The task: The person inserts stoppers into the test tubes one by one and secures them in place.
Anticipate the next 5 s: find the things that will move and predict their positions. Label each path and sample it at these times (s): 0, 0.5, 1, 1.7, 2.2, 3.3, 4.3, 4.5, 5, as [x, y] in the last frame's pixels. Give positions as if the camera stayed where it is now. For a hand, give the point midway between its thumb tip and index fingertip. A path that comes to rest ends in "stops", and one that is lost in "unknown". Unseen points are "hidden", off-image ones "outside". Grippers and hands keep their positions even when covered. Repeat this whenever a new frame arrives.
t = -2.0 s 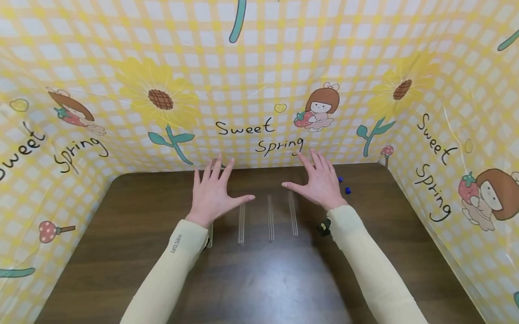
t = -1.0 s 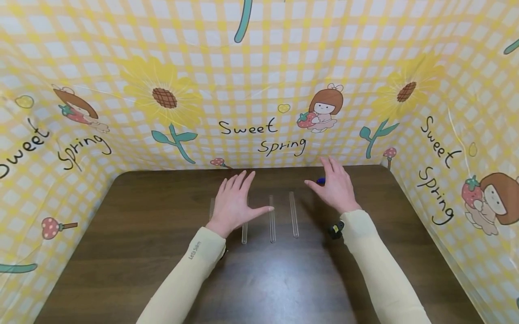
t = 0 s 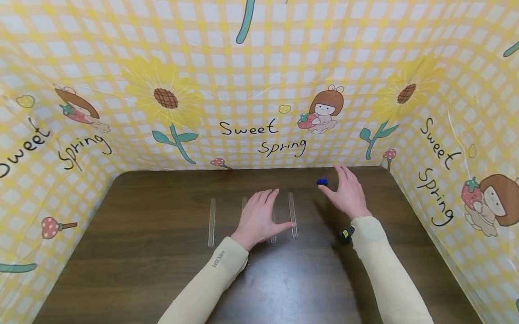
clear test tube: [293, 214] [293, 214] [293, 214] [294, 213] [294, 213] [297, 204] [287, 197] [285, 194] [282, 192]
blue stopper: hidden hidden hidden [350, 192] [350, 192] [352, 191] [342, 178] [341, 176] [335, 170]
left hand: [277, 205] [286, 214] [290, 217] [287, 218] [282, 215] [283, 211] [274, 204] [272, 201] [270, 200]
right hand: [318, 175] [325, 178] [330, 182] [336, 190] [338, 192] [339, 191] [329, 178] [329, 176] [322, 171]

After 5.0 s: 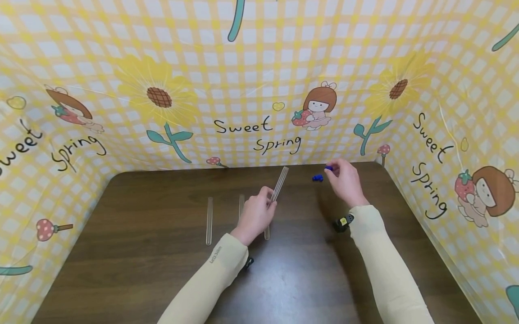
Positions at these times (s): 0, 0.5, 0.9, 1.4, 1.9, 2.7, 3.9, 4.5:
blue stopper: [329, 167] [320, 167] [313, 167] [306, 165] [296, 166] [288, 171] stops
right hand: [317, 168] [308, 168] [301, 168] [294, 165] [285, 164] [278, 167] [272, 171] [271, 172]

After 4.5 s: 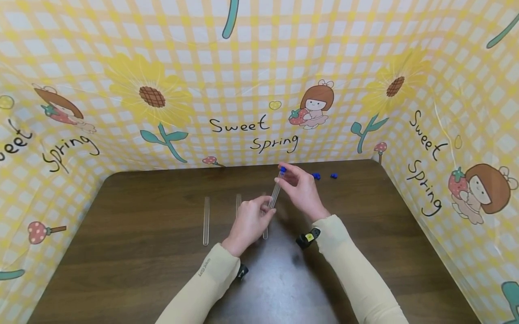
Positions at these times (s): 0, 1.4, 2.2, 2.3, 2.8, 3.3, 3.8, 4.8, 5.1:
clear test tube: [274, 195] [273, 193] [266, 185] [264, 184] [253, 181] [237, 182] [230, 183] [210, 192] [203, 194]
blue stopper: [282, 170] [280, 167] [273, 160] [270, 159] [258, 156] [241, 156] [234, 158] [213, 167] [205, 170]
left hand: [265, 203] [265, 200] [258, 193] [256, 192] [245, 190] [231, 190] [224, 192] [205, 201] [198, 201]
right hand: [268, 171] [266, 168] [279, 162] [282, 161] [293, 159] [302, 161] [309, 162] [320, 168] [324, 170]

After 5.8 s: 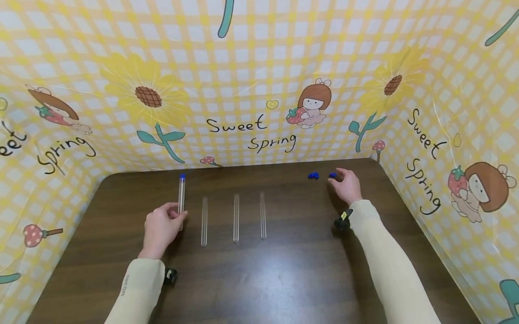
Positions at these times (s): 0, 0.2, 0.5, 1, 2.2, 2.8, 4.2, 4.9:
clear test tube: [181, 202] [176, 206] [172, 208] [168, 214] stops
blue stopper: [182, 177] [178, 181] [174, 186] [172, 192] stops
left hand: [176, 207] [171, 210] [166, 214] [162, 217] [160, 216] [164, 207] [197, 218] [199, 224]

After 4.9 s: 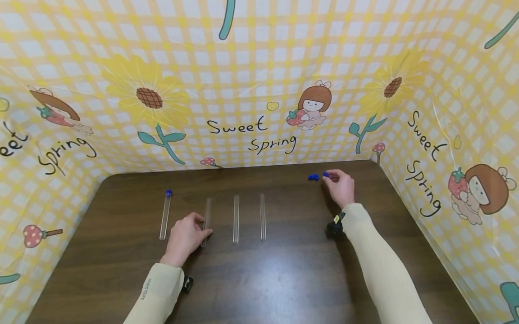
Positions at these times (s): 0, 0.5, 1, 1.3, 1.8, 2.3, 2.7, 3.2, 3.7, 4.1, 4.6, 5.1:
clear test tube: [207, 221] [208, 220] [208, 214] [211, 210] [212, 209] [216, 207] [218, 205] [222, 201] [228, 200] [233, 201] [237, 202] [242, 203]
blue stopper: [326, 175] [325, 174] [326, 173] [326, 174] [320, 171] [314, 171] [312, 169] [307, 168] [303, 166] [297, 165] [293, 165] [287, 169]
left hand: [199, 225] [199, 224] [199, 219] [201, 217] [203, 215] [207, 212] [209, 210] [213, 208] [218, 208] [222, 209] [225, 208] [228, 209]
right hand: [315, 175] [314, 174] [316, 175] [315, 174] [310, 171] [305, 170] [303, 169] [297, 168] [293, 166] [288, 164] [283, 164] [277, 168]

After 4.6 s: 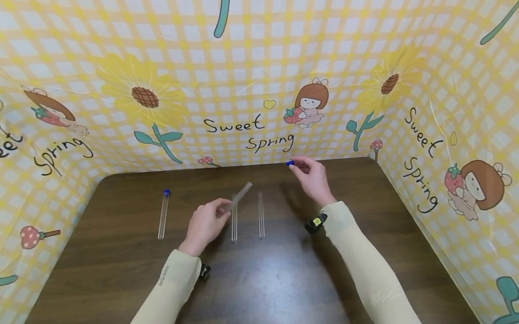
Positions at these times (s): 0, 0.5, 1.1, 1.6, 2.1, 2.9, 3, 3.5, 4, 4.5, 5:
clear test tube: [235, 201] [241, 202] [243, 202] [245, 203] [248, 205] [250, 204] stops
blue stopper: [290, 163] [284, 168] [278, 174] [275, 178] [272, 182] stops
left hand: [223, 207] [226, 208] [230, 209] [232, 211] stops
right hand: [281, 162] [275, 167] [269, 172] [265, 175] [262, 179] [262, 185] [262, 185] [260, 184] stops

